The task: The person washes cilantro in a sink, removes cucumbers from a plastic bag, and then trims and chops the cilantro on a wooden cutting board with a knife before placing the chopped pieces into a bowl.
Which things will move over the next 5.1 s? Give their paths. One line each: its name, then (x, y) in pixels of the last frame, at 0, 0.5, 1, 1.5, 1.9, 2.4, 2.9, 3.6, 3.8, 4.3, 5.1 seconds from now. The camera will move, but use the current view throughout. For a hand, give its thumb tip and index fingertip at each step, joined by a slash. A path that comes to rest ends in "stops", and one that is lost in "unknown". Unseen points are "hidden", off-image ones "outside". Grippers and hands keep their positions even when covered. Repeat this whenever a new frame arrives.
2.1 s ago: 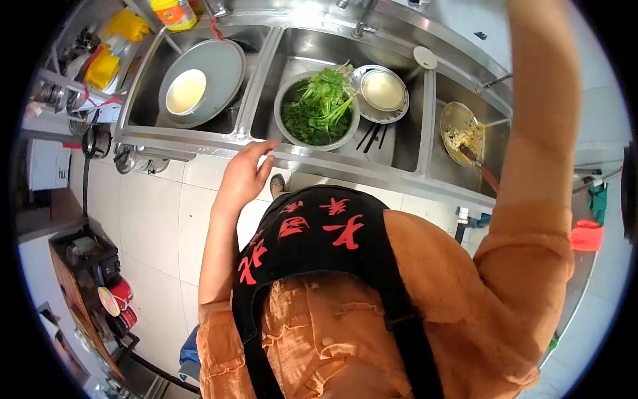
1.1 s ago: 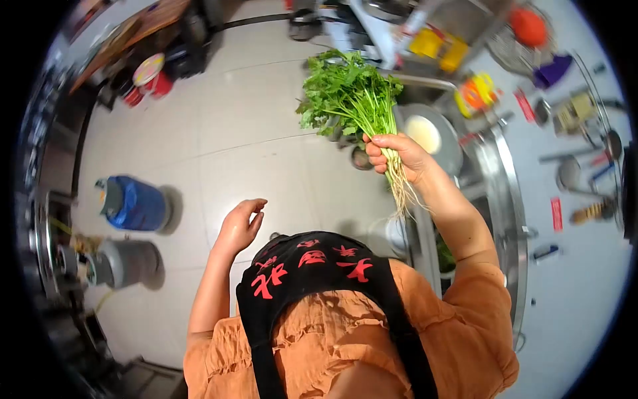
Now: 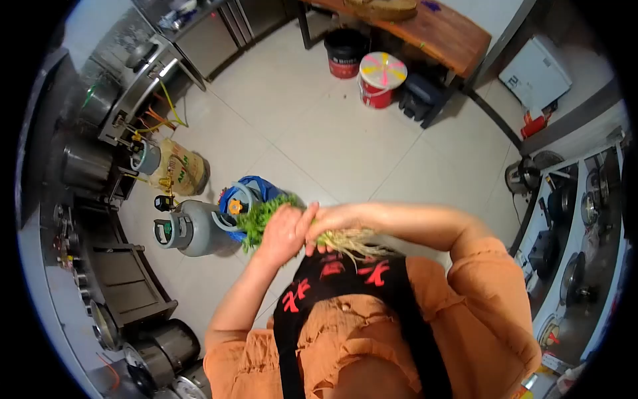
bunch of cilantro: (279, 221) (276, 75) (223, 54) (239, 9) outside outside outside outside stops
left hand: (307, 228)/(316, 205) (283, 57)/(290, 42) (222, 30)/(219, 24) outside outside outside outside outside outside outside outside
right hand: (307, 240)/(304, 244) (291, 40)/(278, 56) (256, 10)/(253, 16) outside outside outside outside outside outside outside outside

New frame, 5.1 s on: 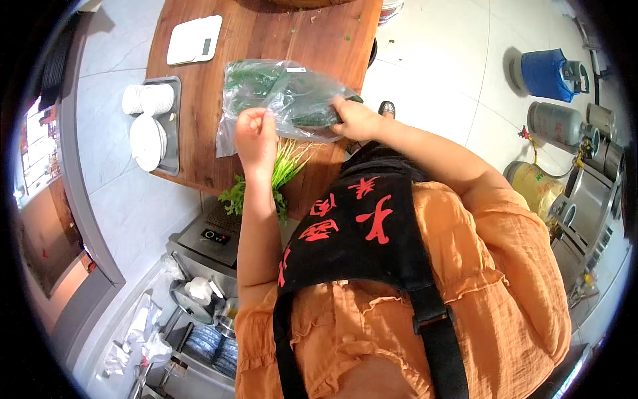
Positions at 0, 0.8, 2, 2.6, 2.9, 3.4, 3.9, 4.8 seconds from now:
clear plastic bag of cucumbers: (281, 100) (317, 79) hidden hidden hidden hidden hidden hidden
left hand: (270, 112)/(266, 113) (286, 44)/(286, 40) unknown
right hand: (335, 128)/(333, 108) (352, 113)/(345, 89) unknown

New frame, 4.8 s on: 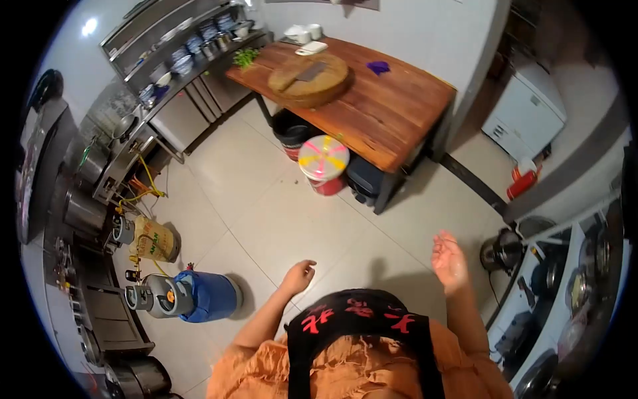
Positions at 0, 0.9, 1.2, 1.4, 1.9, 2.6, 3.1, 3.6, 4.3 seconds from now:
left hand: (313, 271)/(314, 265) (203, 232)/(205, 236) (183, 172)/(184, 174) (182, 127)/(184, 127) (178, 153)/(179, 157) (188, 71)/(189, 71) (197, 62)/(198, 63) (202, 55)/(204, 56) (208, 48)/(206, 50)
right hand: (444, 240)/(441, 232) (208, 117)/(206, 119) (194, 98)/(193, 99) (203, 84)/(202, 85) (190, 67)/(189, 68) (225, 40)/(226, 37) (239, 42)/(240, 40) (234, 41)/(236, 38) (225, 42)/(226, 41)

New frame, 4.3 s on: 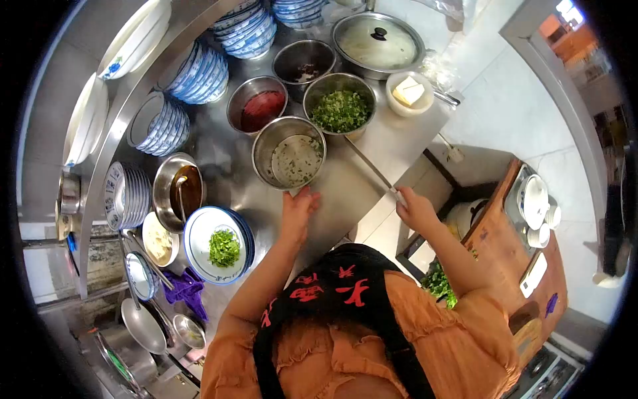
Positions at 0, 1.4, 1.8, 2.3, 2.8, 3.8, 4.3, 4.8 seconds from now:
bunch of cilantro: (440, 282) (457, 272) (466, 277) (465, 275) (463, 273) (462, 271) (463, 270) (462, 285)
cleaver with a pale handle: (367, 163) (468, 347) (470, 332) (470, 327) (482, 314) (488, 296) (480, 328) (469, 329)
cilantro root ends: hidden hidden hidden hidden hidden (483, 303) (487, 324) (483, 323)
left hand: (309, 195)/(290, 179) (462, 298)/(476, 293) (473, 300)/(490, 291) (473, 297)/(488, 292) (471, 296)/(485, 290) (476, 292)/(484, 288) (471, 297)/(486, 293) (464, 312)/(485, 304)
right hand: (399, 203)/(398, 189) (447, 362)/(447, 362) (449, 352)/(452, 350) (449, 346)/(455, 343) (463, 334)/(471, 330) (471, 316)/(474, 315) (463, 344)/(466, 343) (452, 344)/(456, 344)

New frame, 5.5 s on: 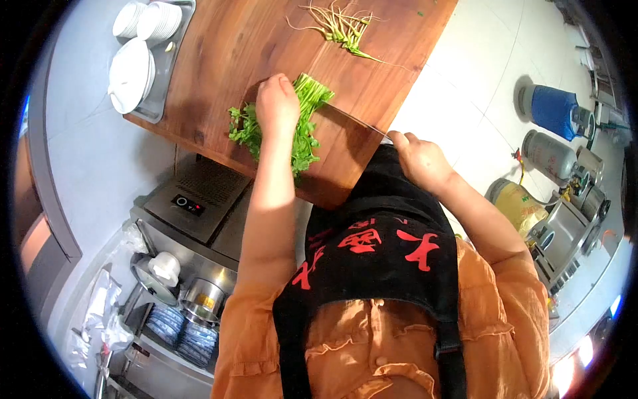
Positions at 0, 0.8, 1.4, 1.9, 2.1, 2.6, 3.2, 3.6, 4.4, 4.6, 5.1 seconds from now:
bunch of cilantro: (284, 125) (290, 110) (284, 117) (277, 120) (276, 121) (276, 120) (278, 118) stops
cleaver with a pale handle: (354, 120) (369, 60) (358, 25) stops
left hand: (282, 78)/(281, 78) (301, 88)/(292, 84) (295, 92)/(288, 90) (295, 92)/(288, 90) (295, 92)/(288, 91) (296, 92)/(289, 91) (297, 91)/(289, 90) (294, 92)/(289, 90) (297, 92)/(291, 93) (300, 91)/(293, 94) (302, 97)/(296, 89)
right hand: (405, 155)/(397, 138) (417, 100)/(406, 74) (355, 76)/(348, 59) (312, 91)/(317, 77) (310, 92)/(315, 76) (309, 92)/(316, 84) (307, 87)/(312, 83) (317, 74)/(319, 72) (319, 80)/(318, 75) (319, 81)/(317, 74) (321, 83)/(322, 77)

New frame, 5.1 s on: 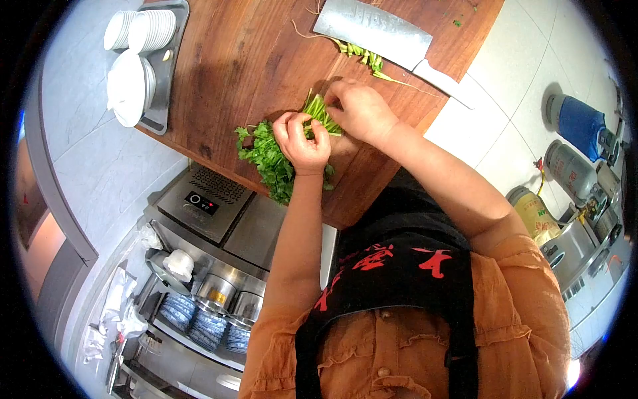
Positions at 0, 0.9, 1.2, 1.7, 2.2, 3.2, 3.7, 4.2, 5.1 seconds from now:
bunch of cilantro: (286, 148) (285, 149) (286, 148) (289, 145) (301, 139) (296, 143) (291, 145) stops
left hand: (312, 122)/(305, 116) (308, 120)/(302, 115) (310, 119)/(301, 113) (308, 118)/(301, 116) (340, 124)/(304, 105) (310, 115)/(299, 108) stops
right hand: (334, 109)/(335, 101) (314, 117)/(312, 107) (313, 116)/(313, 110) (392, 55)/(388, 57) (432, 79)/(419, 55) (366, 148)/(353, 132) (339, 115)/(340, 103) (339, 126)/(334, 113) (332, 123)/(328, 114)

